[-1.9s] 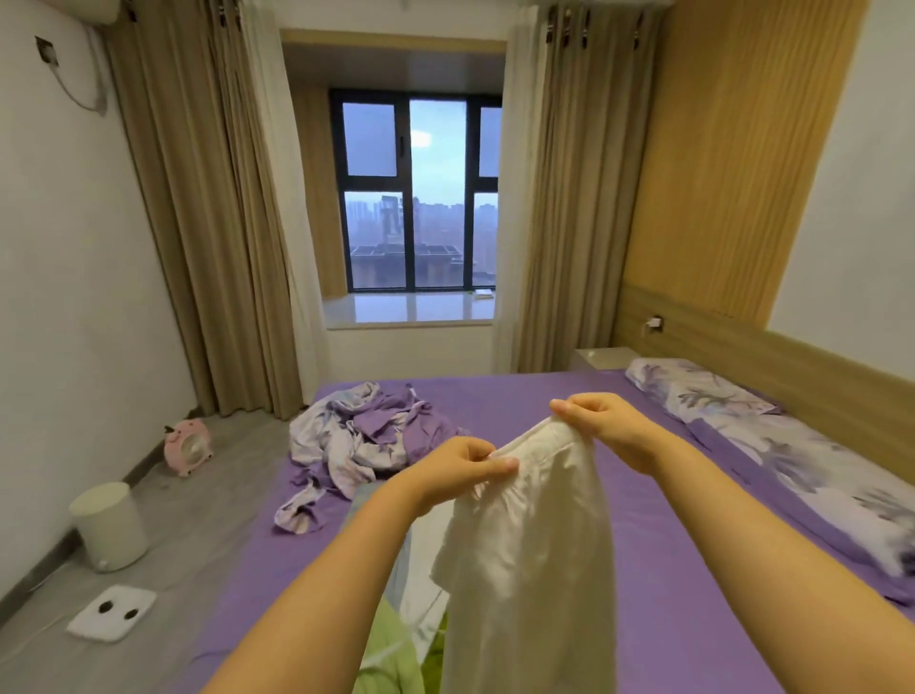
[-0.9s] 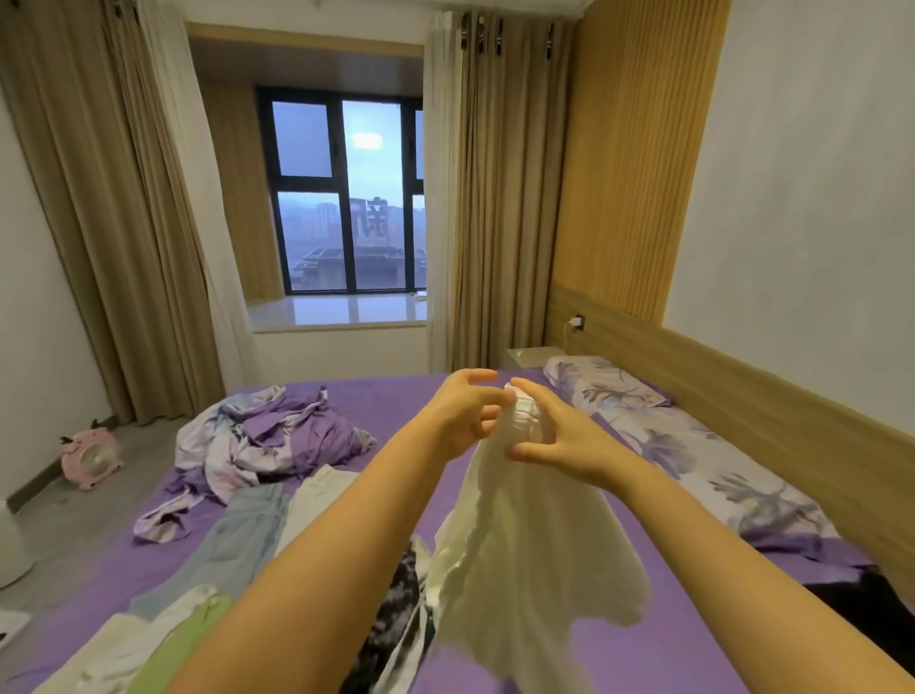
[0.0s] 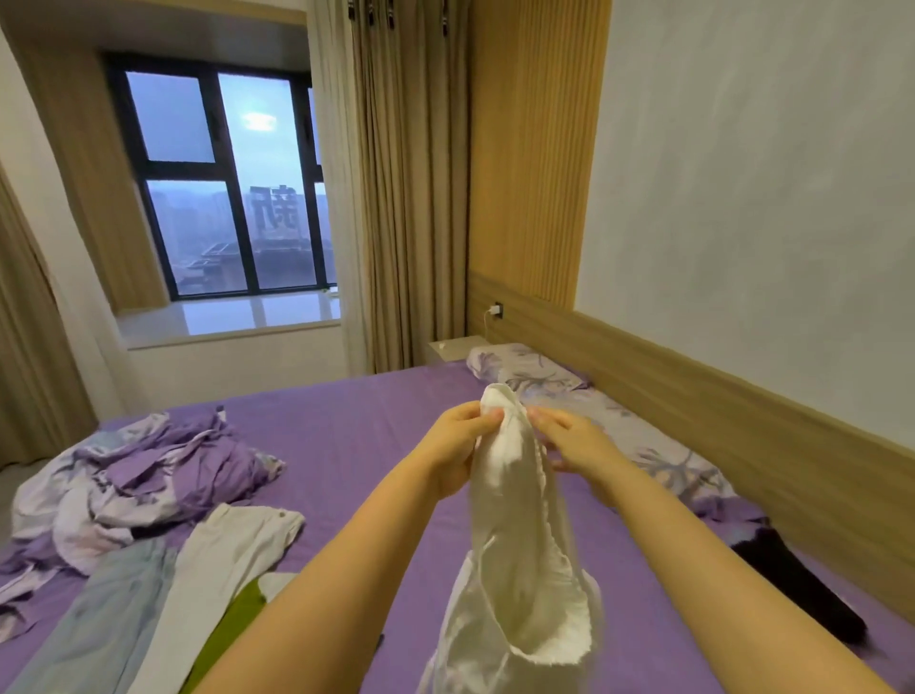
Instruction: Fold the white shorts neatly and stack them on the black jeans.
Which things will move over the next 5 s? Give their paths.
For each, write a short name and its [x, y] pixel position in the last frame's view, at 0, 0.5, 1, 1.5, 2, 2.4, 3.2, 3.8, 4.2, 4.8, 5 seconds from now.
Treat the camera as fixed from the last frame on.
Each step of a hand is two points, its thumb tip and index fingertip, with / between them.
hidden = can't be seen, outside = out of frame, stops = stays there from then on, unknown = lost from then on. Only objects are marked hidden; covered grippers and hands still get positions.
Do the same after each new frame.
white shorts: [518, 558] [459, 498] [486, 469] [513, 451] [507, 461] [505, 466] [514, 466] [510, 450] [532, 459] [517, 453] [515, 467]
left hand: [500, 413]/[515, 420] [435, 361]/[442, 363] [409, 365]/[417, 365] [433, 355]/[425, 363] [404, 366]/[399, 377] [444, 385]/[433, 382] [453, 383]/[444, 381] [403, 361]/[402, 377] [430, 386]/[422, 383] [429, 377]/[435, 390] [465, 367]/[461, 381]
right hand: [527, 408]/[512, 413] [535, 444]/[529, 452] [563, 367]/[554, 365] [544, 349]/[544, 347] [568, 379]/[570, 384] [559, 359]/[544, 351] [556, 363]/[546, 361] [557, 351]/[560, 358] [569, 370]/[568, 368] [546, 366]/[542, 363] [524, 383]/[509, 375]

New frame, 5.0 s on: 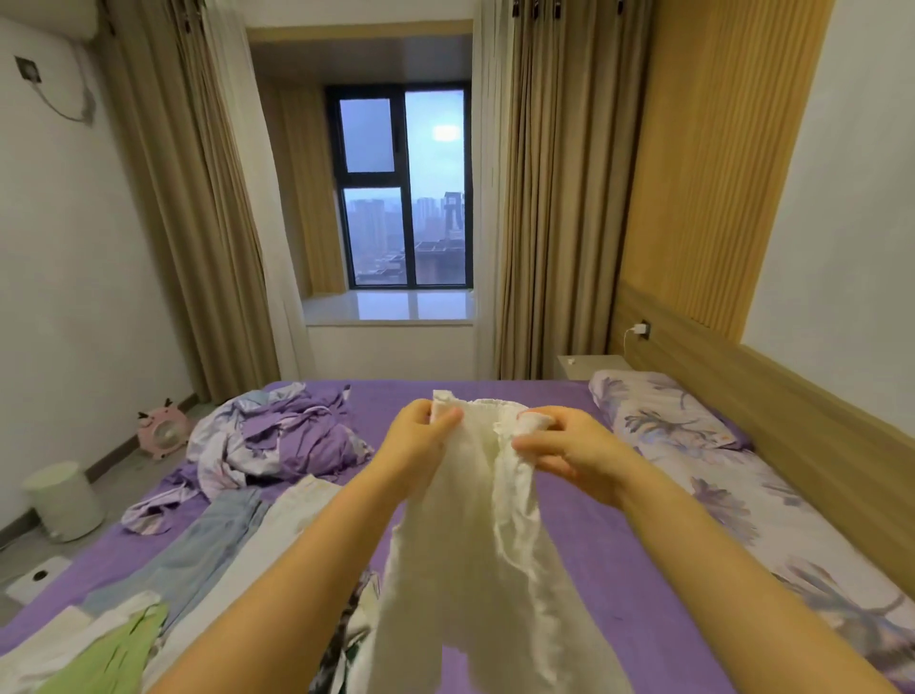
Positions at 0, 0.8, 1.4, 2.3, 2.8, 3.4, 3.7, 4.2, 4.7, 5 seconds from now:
white shorts: [479, 558] [491, 573] [490, 582] outside outside outside outside outside outside outside
left hand: [454, 408]/[452, 424] [487, 441]/[489, 419] [444, 448]/[459, 428] outside outside outside outside outside outside outside
right hand: [516, 447]/[504, 431] [502, 440]/[511, 392] [527, 452]/[522, 439] [540, 689]/outside outside outside outside outside outside outside

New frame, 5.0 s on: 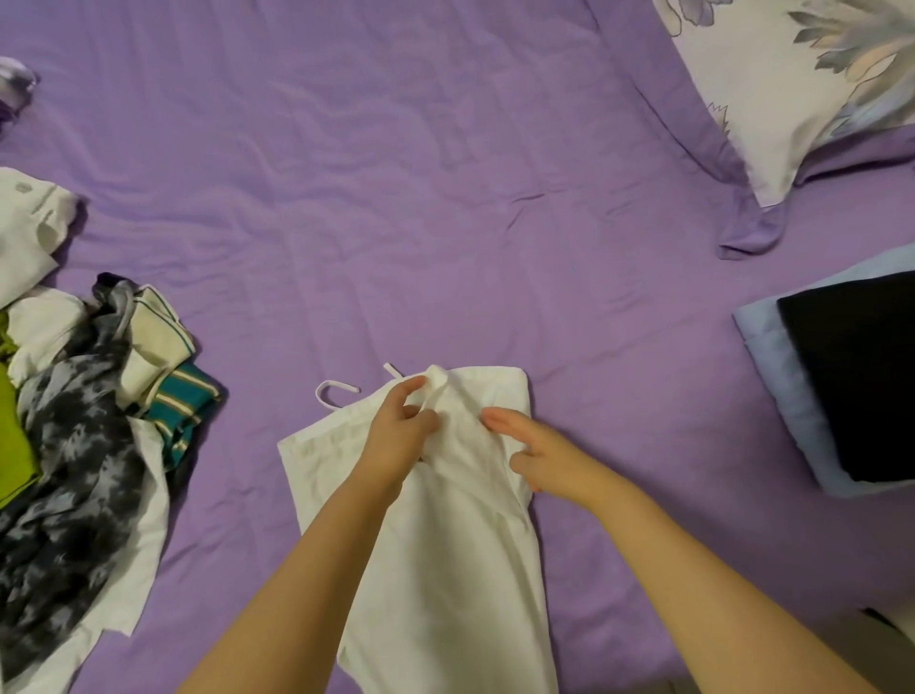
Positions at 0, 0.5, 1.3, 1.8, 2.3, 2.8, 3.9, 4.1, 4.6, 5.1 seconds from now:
white shorts: [446, 537] [465, 533] [446, 537] [437, 514] [429, 517] [413, 506] [431, 509] [430, 519] [431, 539] [430, 544]
left hand: [433, 411]/[427, 376] [451, 381]/[441, 352] [347, 453]/[345, 459] [350, 422]/[359, 448] [315, 436]/[318, 419] [253, 409]/[296, 420] [343, 484]/[342, 495] [329, 501]/[317, 514] [387, 647]/[388, 640] [408, 691]/[412, 676]
right hand: [516, 461]/[480, 411] [554, 430]/[569, 446] [537, 405]/[556, 419] [510, 371]/[526, 380] [539, 378]/[549, 384] [519, 361]/[522, 369] [488, 446]/[505, 442] [509, 464]/[529, 456] [501, 585]/[522, 524] [435, 692]/[450, 636]

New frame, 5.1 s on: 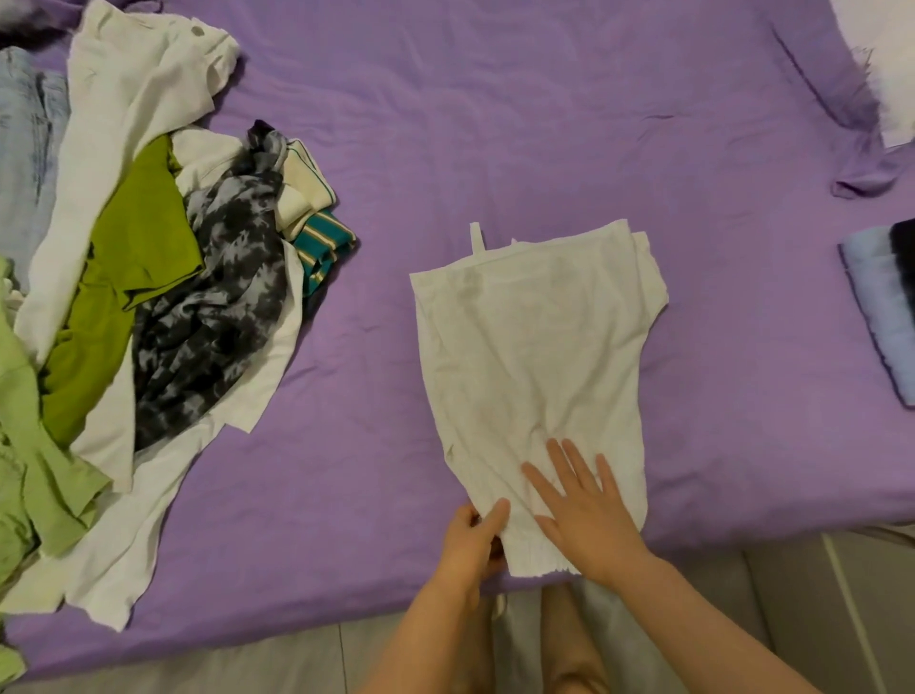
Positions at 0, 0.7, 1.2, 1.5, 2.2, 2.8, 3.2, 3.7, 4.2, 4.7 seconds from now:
white shorts: [536, 393] [546, 360] [554, 298] [552, 287] [541, 279] [551, 280] [551, 296] [710, 263] outside outside
left hand: [509, 504]/[506, 501] [516, 440]/[521, 446] [532, 352]/[507, 344] [491, 311]/[485, 332] [515, 324]/[499, 297] [499, 324]/[463, 289] [482, 305]/[453, 313] [577, 256]/[563, 256] [849, 266]/[829, 265] outside
right hand: [533, 509]/[538, 480] [573, 491]/[561, 428] [552, 344]/[549, 339] [574, 358]/[574, 294] [542, 316]/[541, 301] [573, 313]/[632, 270] [583, 312]/[638, 309] [739, 267]/[771, 256] outside outside

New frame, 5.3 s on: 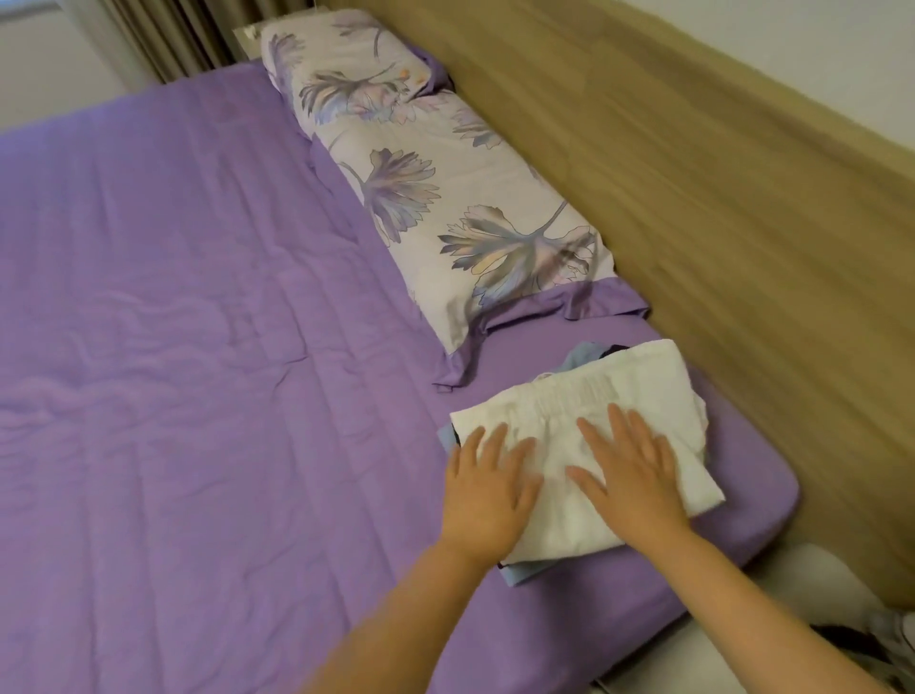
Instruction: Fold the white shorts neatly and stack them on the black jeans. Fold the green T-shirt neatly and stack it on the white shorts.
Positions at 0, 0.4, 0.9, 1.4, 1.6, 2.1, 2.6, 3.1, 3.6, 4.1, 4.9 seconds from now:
white shorts: [583, 448] [571, 454] [423, 532] stops
left hand: [536, 469]/[521, 427] [502, 501]/[496, 477] [253, 645]/[261, 635] outside outside outside outside outside outside outside unknown
right hand: [569, 465]/[583, 414] [542, 464]/[559, 426] [333, 595]/[342, 553] outside outside outside outside outside outside outside unknown

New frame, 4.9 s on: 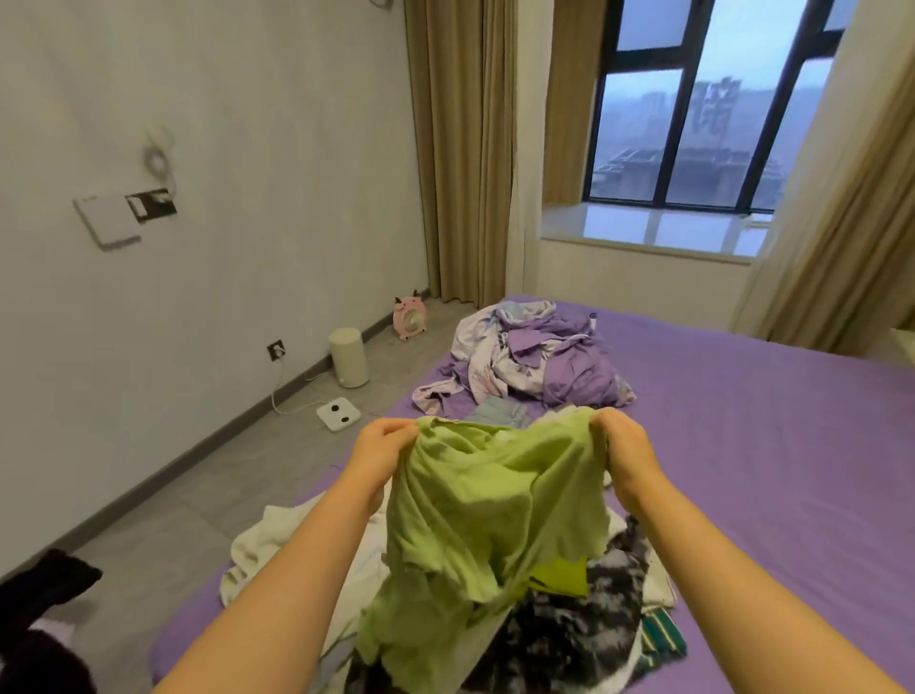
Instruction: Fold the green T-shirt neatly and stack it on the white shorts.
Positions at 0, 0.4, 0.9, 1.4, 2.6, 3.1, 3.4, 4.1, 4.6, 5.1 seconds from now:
light green T-shirt: [486, 529] [578, 560] outside outside hidden hidden hidden hidden outside outside
left hand: [416, 430]/[425, 426] [486, 404]/[487, 404] [575, 436]/[575, 417] [795, 492]/[775, 508] outside outside outside outside outside outside
right hand: [591, 425]/[594, 432] [741, 363]/[727, 377] outside outside unknown

